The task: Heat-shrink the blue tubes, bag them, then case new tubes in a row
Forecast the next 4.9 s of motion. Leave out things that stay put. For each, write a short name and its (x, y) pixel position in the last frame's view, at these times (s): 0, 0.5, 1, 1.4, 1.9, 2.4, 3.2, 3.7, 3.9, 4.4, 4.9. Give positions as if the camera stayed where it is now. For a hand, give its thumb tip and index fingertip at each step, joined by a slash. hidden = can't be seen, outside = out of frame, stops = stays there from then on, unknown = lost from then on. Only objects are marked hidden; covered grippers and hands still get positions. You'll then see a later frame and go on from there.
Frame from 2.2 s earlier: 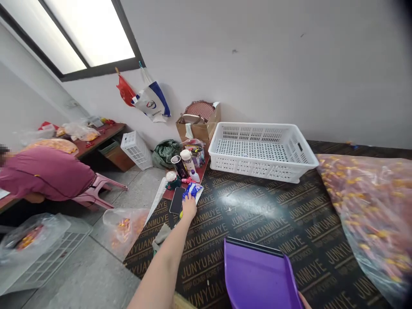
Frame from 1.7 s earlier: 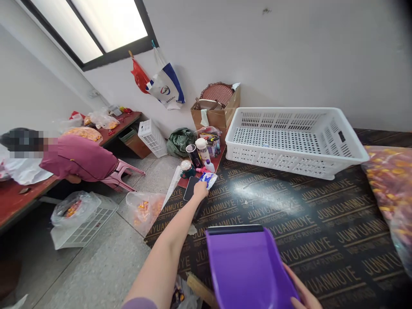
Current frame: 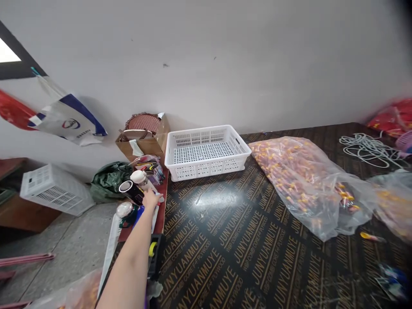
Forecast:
small translucent white bottle: (158, 197) (202, 226) (222, 292) (263, 268) (285, 223) (281, 256) (272, 253) (237, 257) (215, 250) (177, 229) (166, 236)
small purple bottle cap: (169, 207) (189, 223) (208, 287) (200, 285) (193, 283) stops
left hand: (162, 195)/(154, 191) (198, 230)/(193, 224) (203, 272)/(206, 277) (195, 289)/(197, 280) (236, 267)/(247, 266) (237, 273)/(256, 277) (231, 266)/(249, 269) (228, 278)/(225, 274) (179, 253)/(196, 263) (131, 256)/(150, 258) (159, 250)/(159, 232)

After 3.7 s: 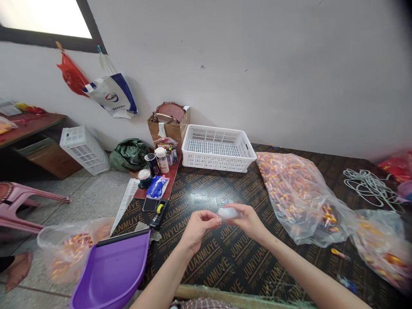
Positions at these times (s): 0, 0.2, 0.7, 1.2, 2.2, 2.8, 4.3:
small translucent white bottle: (228, 214) (214, 208) (187, 192) (180, 192) (167, 170) stops
small purple bottle cap: (184, 242) (184, 242) (184, 242) (184, 242) (184, 242) hidden (167, 168)
left hand: (221, 219)/(218, 220) (192, 201)/(200, 211) (161, 195)/(170, 202) (175, 201)/(176, 190) (137, 228)/(128, 247) (132, 200)/(134, 218) (139, 221)/(129, 239)
right hand: (225, 219)/(222, 211) (212, 217)/(210, 207) (186, 201)/(185, 195) (178, 202)/(177, 196) (169, 173)/(169, 169) (189, 249)/(175, 243) (166, 173)/(168, 167)

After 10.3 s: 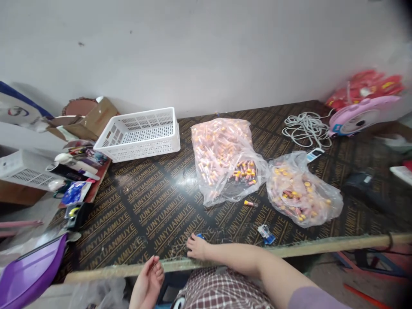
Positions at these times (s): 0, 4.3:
left hand: (157, 258)/(158, 258) (184, 189)/(180, 186)
right hand: (194, 257)/(191, 257) (252, 179)/(249, 179)

